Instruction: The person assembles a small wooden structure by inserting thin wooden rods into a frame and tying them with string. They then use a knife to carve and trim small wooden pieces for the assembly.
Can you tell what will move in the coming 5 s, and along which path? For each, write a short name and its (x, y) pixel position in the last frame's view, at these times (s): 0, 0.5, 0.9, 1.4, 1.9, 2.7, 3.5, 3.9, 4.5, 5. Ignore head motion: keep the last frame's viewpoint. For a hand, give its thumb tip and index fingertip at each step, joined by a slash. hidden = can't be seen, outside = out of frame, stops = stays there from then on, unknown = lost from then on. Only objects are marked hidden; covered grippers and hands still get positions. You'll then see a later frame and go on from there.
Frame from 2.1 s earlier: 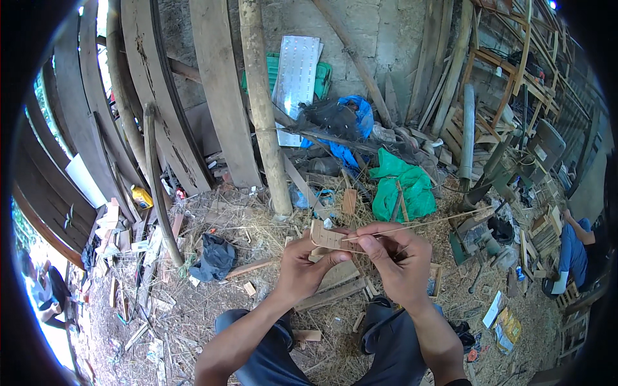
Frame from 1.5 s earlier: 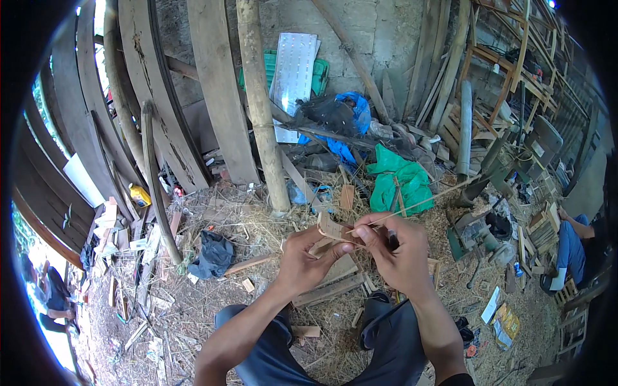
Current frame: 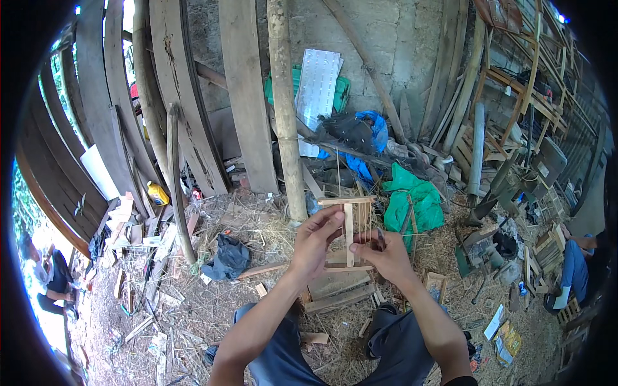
small wooden frame with thin bars: (349, 234) (370, 227) (374, 228) (374, 227) (378, 227) (379, 227) (379, 227) (379, 227) (380, 227) (375, 223)
long thin wooden rod: (339, 188) (362, 203) (367, 206) (367, 205) (371, 206) (373, 205) (373, 205) (372, 205) (374, 205) (368, 205)
left hand: (338, 214)/(342, 209) (359, 241)/(359, 235) (362, 249)/(362, 240) (362, 247)/(362, 237) (361, 256)/(363, 248) stops
right hand: (354, 248)/(356, 244) (372, 245)/(374, 238) (376, 246)/(377, 239) (376, 246)/(377, 237) (378, 247)/(378, 238) (379, 246)/(380, 237) (379, 246)/(379, 237) (380, 247)/(380, 237) (381, 245)/(381, 237) (377, 240)/(377, 233)

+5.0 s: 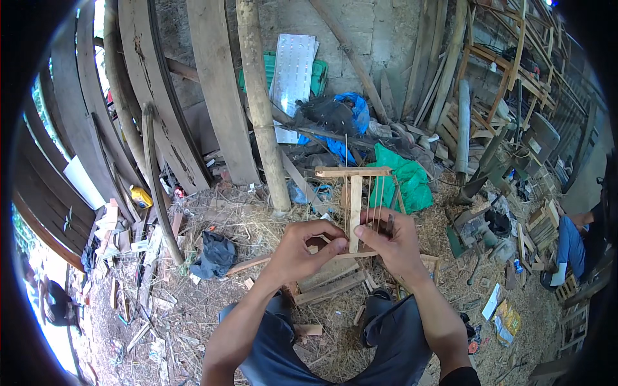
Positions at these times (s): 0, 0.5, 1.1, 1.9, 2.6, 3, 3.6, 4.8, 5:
small wooden frame with thin bars: (355, 210) (354, 210) (361, 202) (336, 194) (332, 203) (330, 202) (325, 193) (312, 226) (310, 209)
long thin wooden rod: (347, 191) (345, 191) (354, 183) (366, 180) (356, 195) (356, 194) hidden hidden hidden
dark-handled knife: hidden hidden (386, 264) (389, 245) (373, 250) (373, 249) (383, 246) (369, 227) (358, 201)
left hand: (342, 246)/(342, 240) (341, 237)/(341, 236) (339, 236)/(340, 233) (299, 199)/(308, 192) (289, 199)/(289, 188) (285, 196)/(291, 192) (286, 198)/(287, 193) (316, 205)/(326, 208) (317, 210)/(318, 201)
right hand: (358, 229)/(359, 221) (357, 228)/(358, 221) (361, 221)/(362, 216) (409, 187)/(400, 182) (389, 196)/(381, 197) (388, 198)/(383, 194) (375, 200)/(365, 203) (366, 218)/(357, 209) (366, 219)/(361, 202)

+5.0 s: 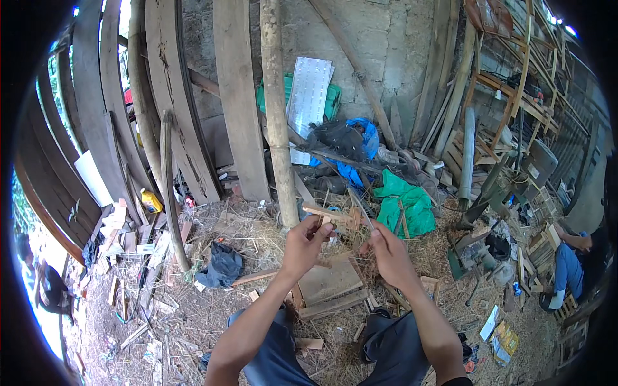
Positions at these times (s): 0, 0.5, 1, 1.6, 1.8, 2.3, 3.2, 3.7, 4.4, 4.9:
small wooden frame with thin bars: (323, 226) (323, 225) (333, 226) (337, 230) (329, 222) (331, 224) (338, 231) (348, 255) (348, 250) (343, 235)
dark-handled knife: (367, 221) (347, 237) (344, 229) (350, 231) (347, 243) (347, 237) (358, 233) (339, 251) (347, 238) (383, 205)
left hand: (330, 228)/(331, 219) (330, 231)/(326, 228) (329, 235)/(334, 231) (335, 240)/(339, 239) (327, 233)/(330, 230) (328, 238)/(331, 234) (335, 235)/(337, 232) (342, 257)/(347, 255) (344, 253)/(347, 248) (343, 243)/(341, 236)
right hand: (374, 238)/(369, 222) (356, 254)/(358, 236) (357, 257)/(361, 249) (359, 255)/(362, 248) (360, 262)/(362, 254) (359, 264)/(361, 255) (374, 245)/(376, 239) (367, 246)/(364, 239) (371, 244)/(368, 236) (369, 228)/(369, 217)

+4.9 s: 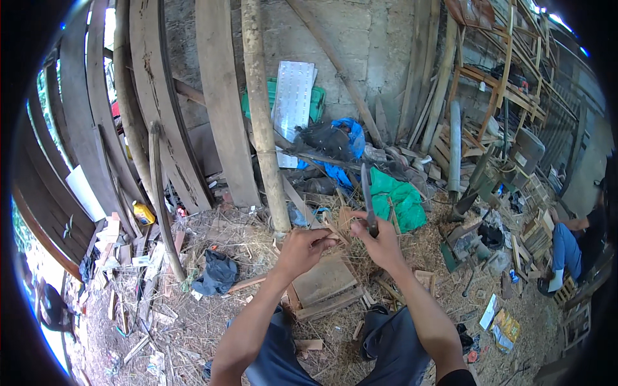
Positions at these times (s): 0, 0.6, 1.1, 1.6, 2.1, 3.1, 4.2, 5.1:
small wooden frame with thin bars: (331, 234) (326, 228) (329, 224) (331, 227) (332, 228) (312, 212) (327, 220) (327, 234)
dark-handled knife: (369, 203) (357, 208) (337, 225) (343, 234) (341, 230) (345, 204) (361, 207) (367, 199)
left hand: (332, 242)/(329, 236) (329, 237)/(325, 232) (329, 233)/(332, 231) (332, 238)/(336, 235) (327, 233)/(330, 229) (317, 218)/(316, 215) (317, 226)/(326, 226) (330, 242)/(328, 233)
right hand: (356, 226)/(356, 215) (361, 232)/(362, 222) (346, 253)/(350, 247) (350, 260)/(355, 254) (349, 253)/(353, 248) (354, 233)/(355, 218) (338, 237)/(341, 230) (356, 225)/(346, 227)

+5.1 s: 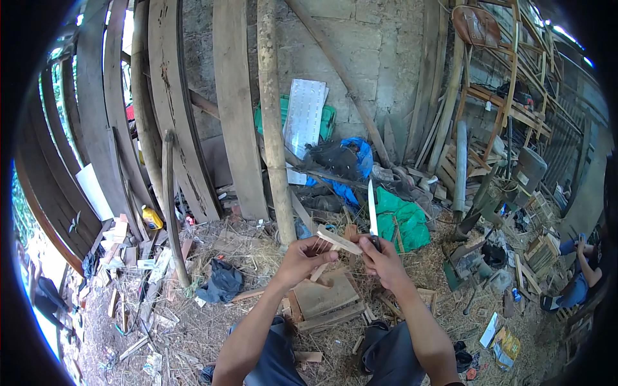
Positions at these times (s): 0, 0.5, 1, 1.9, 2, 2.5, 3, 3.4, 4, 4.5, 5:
small wooden frame with thin bars: (333, 248) (315, 232) (322, 241) (325, 244) (326, 244) (329, 242) (321, 240) (327, 240) (329, 245) (332, 248) (330, 244)
dark-handled knife: (373, 217) (370, 222) (342, 241) (334, 239) (334, 237) (348, 239) (360, 224) (344, 237) (346, 238) (346, 236) (343, 233)
left hand: (336, 256)/(334, 247) (322, 237)/(319, 234) (330, 249)/(327, 237) (335, 253)/(330, 242) (333, 252)/(329, 244) (337, 250)/(334, 236) (323, 236)/(325, 231) (336, 248)/(333, 238) (337, 252)/(336, 242) (343, 257)/(343, 249) (337, 252)/(336, 243)
right hand: (361, 241)/(352, 243) (369, 240)/(361, 231) (354, 255)/(357, 228) (346, 256)/(346, 235) (346, 254)/(346, 236) (356, 249)/(350, 234) (363, 246)/(360, 240) (354, 254)/(349, 246) (353, 255)/(349, 232) stops

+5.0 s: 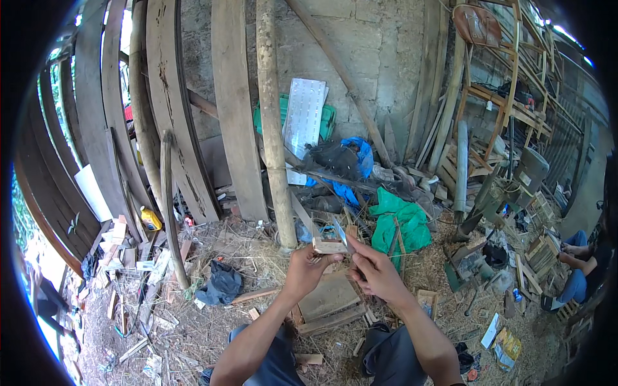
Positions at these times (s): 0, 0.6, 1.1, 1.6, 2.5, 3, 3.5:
small wooden frame with thin bars: (329, 248) (332, 250) (333, 252) (336, 259) (354, 244) (384, 291) (383, 329)
dark-handled knife: (343, 237) (345, 240) (361, 235) (356, 242) (383, 255) (428, 279) hidden
left hand: (337, 257)/(336, 247) (341, 260)/(340, 251) (342, 261)/(339, 253) (344, 270)/(341, 262) (365, 253)/(362, 250) (401, 276)/(394, 277) (388, 331)/(382, 328)
right hand: (357, 258)/(348, 236) (358, 260)/(350, 238) (358, 253)/(358, 246) (356, 261)/(356, 259) (371, 255)/(379, 253) (427, 289)/(429, 290) (414, 322)/(419, 313)

